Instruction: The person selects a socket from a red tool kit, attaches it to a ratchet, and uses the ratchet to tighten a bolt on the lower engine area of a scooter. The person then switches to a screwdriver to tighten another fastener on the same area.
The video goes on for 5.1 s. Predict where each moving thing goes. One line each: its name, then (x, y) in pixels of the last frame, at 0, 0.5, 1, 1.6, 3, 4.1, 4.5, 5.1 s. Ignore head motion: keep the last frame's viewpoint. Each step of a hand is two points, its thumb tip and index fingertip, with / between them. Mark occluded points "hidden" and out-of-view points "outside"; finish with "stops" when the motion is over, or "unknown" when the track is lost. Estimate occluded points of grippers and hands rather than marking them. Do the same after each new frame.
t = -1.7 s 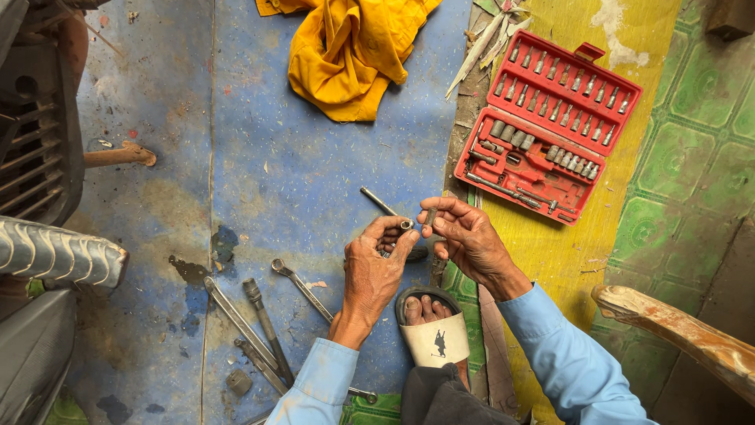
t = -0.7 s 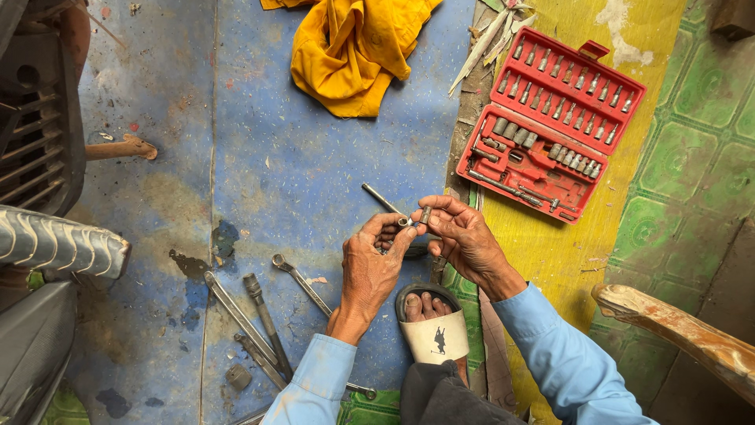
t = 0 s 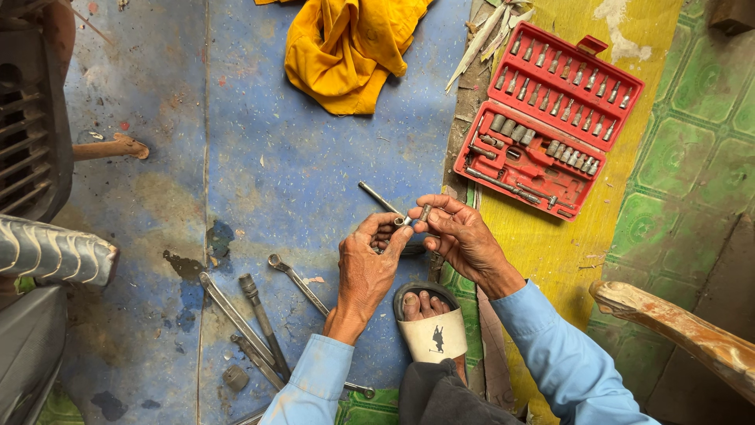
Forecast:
small steel socket: (425, 213) (426, 210) (425, 210) (421, 215) hidden (559, 153) (561, 146) (563, 160)
wider steel socket: (399, 221) (397, 220) (396, 221) (396, 221) hidden (536, 140) stops
left hand: (410, 229)/(401, 220) (407, 230)/(400, 221) (406, 231)/(399, 221) (405, 231)/(397, 219) (414, 247)/(405, 226) (412, 245)/(404, 230) stops
right hand: (434, 214)/(423, 201) (435, 211)/(425, 202) (435, 212)/(426, 202) (429, 217)/(419, 207) (559, 152)/(556, 153) (546, 142)/(545, 139) (551, 132)/(553, 135) (554, 153)/(557, 142)

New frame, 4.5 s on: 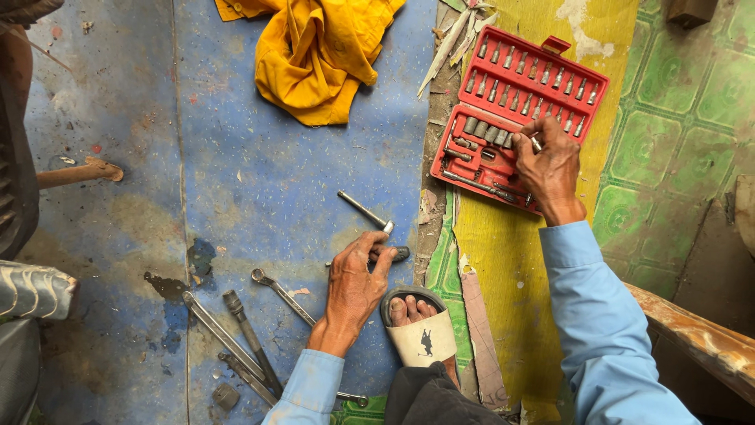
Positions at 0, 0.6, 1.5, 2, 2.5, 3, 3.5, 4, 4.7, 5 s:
small steel socket: (536, 144) (537, 158) (544, 150) (558, 140) (555, 143) (527, 146) (526, 145) (521, 143) (424, 222) (408, 233)
left hand: (392, 251)/(384, 237) (390, 252)/(382, 238) (388, 253)/(382, 240) (387, 251)/(380, 240) (386, 253)/(378, 241) (386, 253)/(380, 240) (386, 253)/(380, 240) (386, 254)/(379, 241) (406, 232)/(406, 223) (401, 240)/(400, 230)
right hand: (525, 131)/(527, 134) (528, 151)/(531, 141) (529, 144)/(534, 146) (542, 134)/(542, 132) (548, 148)/(554, 132) (522, 158)/(534, 132) (525, 149)/(535, 140) (522, 149)/(531, 142) (433, 228)/(432, 210) (415, 243)/(413, 224)

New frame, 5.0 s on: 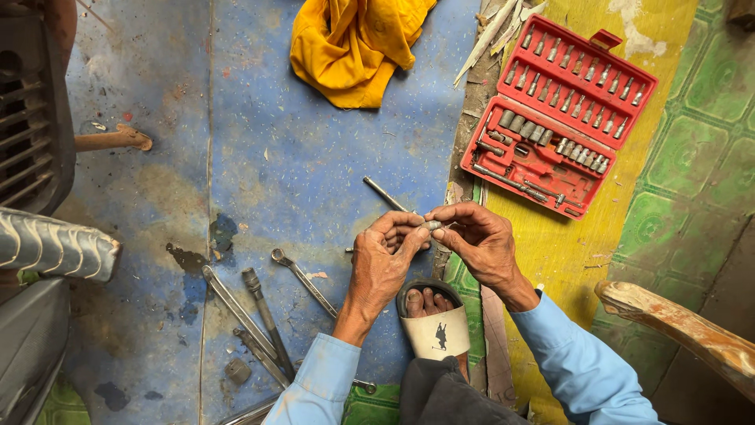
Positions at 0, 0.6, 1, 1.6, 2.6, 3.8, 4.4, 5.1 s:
right hand: (437, 235)/(438, 216) (436, 233)/(434, 217) (433, 237)/(431, 219) (432, 238)/(431, 222) (427, 238)/(427, 220) (429, 240)/(430, 221) (430, 235)/(426, 224) (429, 226)/(427, 236)

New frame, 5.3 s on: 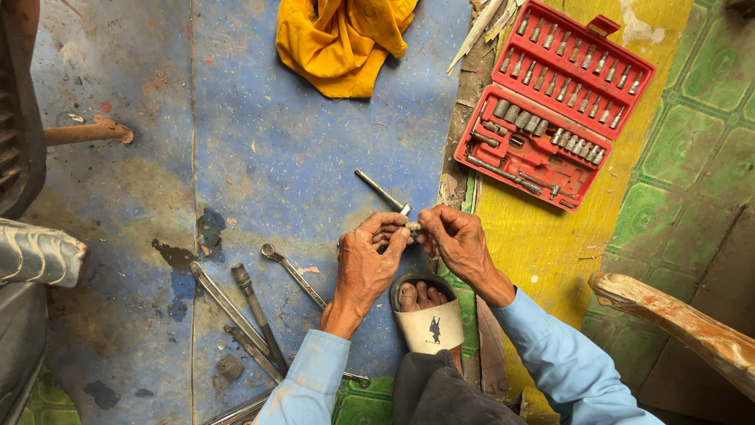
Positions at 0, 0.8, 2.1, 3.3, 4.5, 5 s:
small steel socket: (413, 226) (557, 136) (551, 131) stops
steel extension bar: (379, 188) (379, 188) (378, 190) (374, 200) (329, 221) (339, 220)
ratchet with black grip: (405, 210) (405, 210) (389, 231) (395, 212) (389, 222) (395, 221)
left hand: (406, 230)/(405, 219) (392, 225)/(391, 219) (387, 248)/(375, 231) (364, 214)/(378, 219) (321, 209)/(340, 219) (340, 210)/(355, 214)
right hand: (424, 215)/(421, 230) (565, 134)/(571, 130) (456, 199)/(452, 183) (405, 205)/(394, 216) (378, 230)/(382, 223) (380, 228)/(388, 215)

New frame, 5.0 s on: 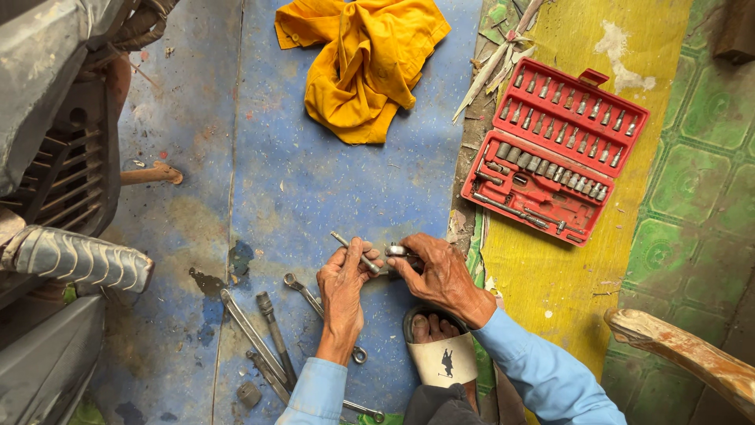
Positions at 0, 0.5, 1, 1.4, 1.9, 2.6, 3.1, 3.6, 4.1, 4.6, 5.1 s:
steel extension bar: (355, 253) (356, 252) (360, 252) (367, 248) (355, 247) (360, 251) (365, 249) (377, 255) (366, 246) (351, 252) (362, 250)
ratchet with black grip: (405, 253) (402, 260) (403, 247) (425, 249) (425, 249) (425, 249) (425, 249) (425, 249) (419, 243) (447, 231) (538, 187)
left hand: (356, 243)/(371, 247) (354, 244)/(367, 243) (364, 246)/(375, 249) (378, 244)/(388, 243) (353, 243)/(368, 244) (338, 245)/(350, 241) (360, 247)/(367, 246) (373, 251)/(380, 252) (346, 246)/(350, 243) (329, 249)/(335, 249) (340, 246)/(347, 247)
right hand: (393, 261)/(401, 249) (395, 273)/(398, 255) (404, 255)/(399, 239) (392, 272)/(390, 260) (380, 262)/(381, 247) (383, 260)/(384, 249) (391, 261)/(391, 249) (402, 267)/(403, 253) (417, 254)/(417, 238) (460, 241)/(451, 231) (547, 197)/(545, 183)

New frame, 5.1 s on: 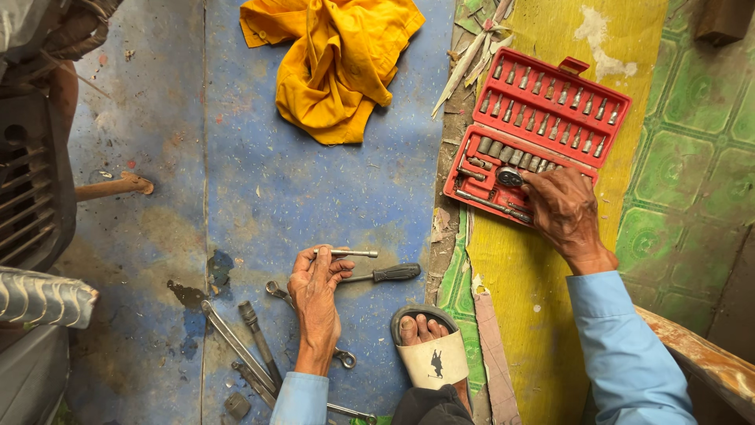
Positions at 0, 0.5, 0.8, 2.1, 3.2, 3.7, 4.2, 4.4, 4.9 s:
steel extension bar: (347, 253) (366, 250) (401, 252) (520, 180) (477, 189) stops
left hand: (324, 250)/(331, 250) (345, 248)/(350, 245) (386, 247)/(389, 245) (380, 252)/(386, 250) (379, 254)/(384, 251) (378, 254)/(384, 252) (374, 254)/(379, 251) (339, 250)/(344, 247) (304, 252)/(310, 250)
right hand: (529, 189)/(527, 175) (503, 204)/(500, 196) (422, 267)/(418, 251) (535, 194)/(537, 183) (496, 204)/(497, 192) (514, 202)/(511, 190) (450, 262)/(442, 240) (425, 275)/(422, 254) (400, 280)/(393, 263)

